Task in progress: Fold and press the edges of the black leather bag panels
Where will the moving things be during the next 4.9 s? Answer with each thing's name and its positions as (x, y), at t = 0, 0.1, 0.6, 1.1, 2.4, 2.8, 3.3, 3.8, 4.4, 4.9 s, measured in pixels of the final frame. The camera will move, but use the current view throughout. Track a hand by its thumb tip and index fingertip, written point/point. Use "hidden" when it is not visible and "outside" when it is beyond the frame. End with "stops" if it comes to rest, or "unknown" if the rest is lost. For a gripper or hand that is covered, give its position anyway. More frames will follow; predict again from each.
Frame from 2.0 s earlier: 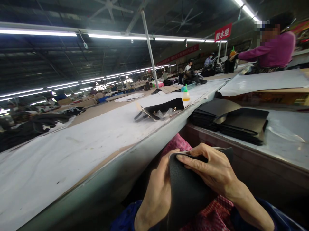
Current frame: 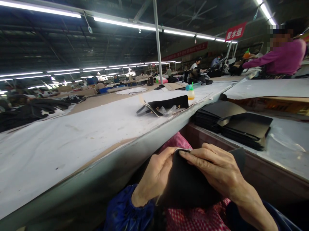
black bag panel with beige backing and wrapped handle: hidden hidden hidden hidden hidden hidden hidden (185, 157) (186, 156) (179, 153)
plain black leather panel: (193, 183) (193, 182) (195, 185) (195, 186) (190, 182) (187, 184) (188, 185) (189, 185) (190, 183) (184, 179)
left hand: (174, 152)/(185, 148) (174, 153)/(185, 149) (184, 163)/(186, 155) (180, 155)/(183, 160) (168, 157)/(176, 157) (170, 159)/(172, 157) (177, 161)/(175, 169) (174, 166)/(174, 170) (173, 165)/(175, 170) (164, 160)/(167, 161)
right hand: (194, 160)/(181, 153) (192, 160)/(180, 153) (189, 161)/(174, 153) (186, 161)/(173, 151) (193, 153)/(185, 149) (186, 153)/(181, 153) (195, 163)/(189, 155) (203, 155)/(198, 153) (202, 154)/(195, 149) (192, 148)/(188, 150)

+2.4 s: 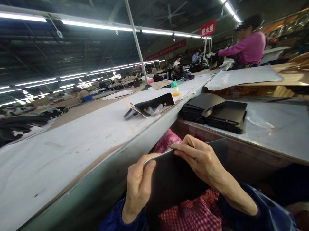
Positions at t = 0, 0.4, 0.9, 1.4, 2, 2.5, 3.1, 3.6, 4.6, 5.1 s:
black bag panel with beige backing and wrapped handle: hidden hidden hidden (170, 154) (170, 154) (165, 152) (161, 142) (171, 132) hidden hidden
plain black leather panel: (176, 178) (174, 181) (174, 183) (176, 182) (177, 180) (171, 177) (160, 160) (164, 156) (175, 159) (185, 161)
left hand: (153, 158)/(162, 156) (156, 160)/(158, 157) (162, 160)/(163, 168) (159, 166)/(161, 169) (158, 166)/(162, 170) (151, 162)/(154, 162) (151, 150)/(151, 138) (148, 152)/(151, 144) (158, 155)/(165, 152) (174, 153)/(180, 148)
right hand: (177, 150)/(170, 147) (170, 151)/(167, 151) (178, 159)/(172, 152) (186, 150)/(182, 148) (185, 149)/(179, 145) (176, 144)/(174, 147) (176, 150)/(168, 147) (192, 136)/(196, 139) (202, 132)/(209, 139) (210, 134)/(218, 142)

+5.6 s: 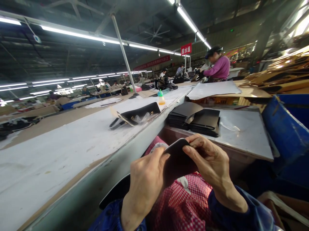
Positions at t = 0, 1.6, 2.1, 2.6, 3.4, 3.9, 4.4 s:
plain black leather panel: (169, 168) (177, 182) (176, 185) hidden hidden hidden hidden
left hand: (164, 153)/(167, 155) (175, 169)/(173, 181) (167, 155)/(170, 161) (126, 158)/(149, 143) unknown
right hand: (183, 146)/(191, 155) (180, 166)/(184, 170) (174, 146)/(162, 143) (163, 144)/(165, 149) (162, 161)/(170, 157) unknown

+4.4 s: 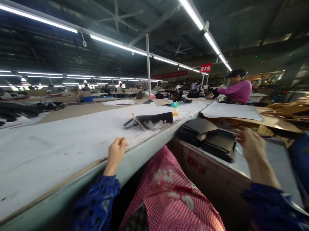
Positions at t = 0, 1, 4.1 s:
black bag panel with beige backing and wrapped handle: (154, 121) (144, 129) (164, 189)
plain black leather panel: (220, 141) (220, 141) (201, 193)
left hand: (124, 139)/(125, 141) (138, 136)/(136, 133) (149, 171)/(154, 166)
right hand: (221, 124)/(211, 122) (134, 145)/(135, 139) (204, 161)/(205, 162)

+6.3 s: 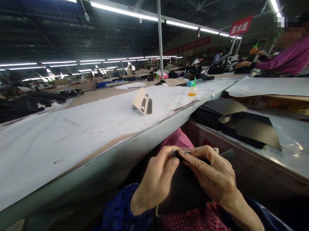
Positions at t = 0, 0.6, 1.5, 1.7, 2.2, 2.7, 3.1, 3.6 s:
black bag panel with beige backing and wrapped handle: (191, 151) (192, 150) (176, 153) (177, 154) (174, 143) (190, 131) (179, 133) (191, 140)
plain black leather panel: (188, 185) (188, 181) (185, 181) (185, 181) (181, 169) (176, 161) (173, 156) (187, 165)
left hand: (175, 156)/(181, 148) (167, 153)/(172, 153) (160, 161)/(165, 156) (159, 167)/(163, 160) (159, 151)/(163, 151) (159, 146)/(163, 139) (154, 148)/(157, 145) (164, 159)/(174, 151)
right hand: (190, 159)/(180, 153) (194, 155)/(192, 147) (194, 150)/(193, 148) (195, 150)/(188, 144) (184, 142)/(176, 143) (178, 143)/(175, 141) (208, 137)/(207, 140) (222, 139)/(219, 140)

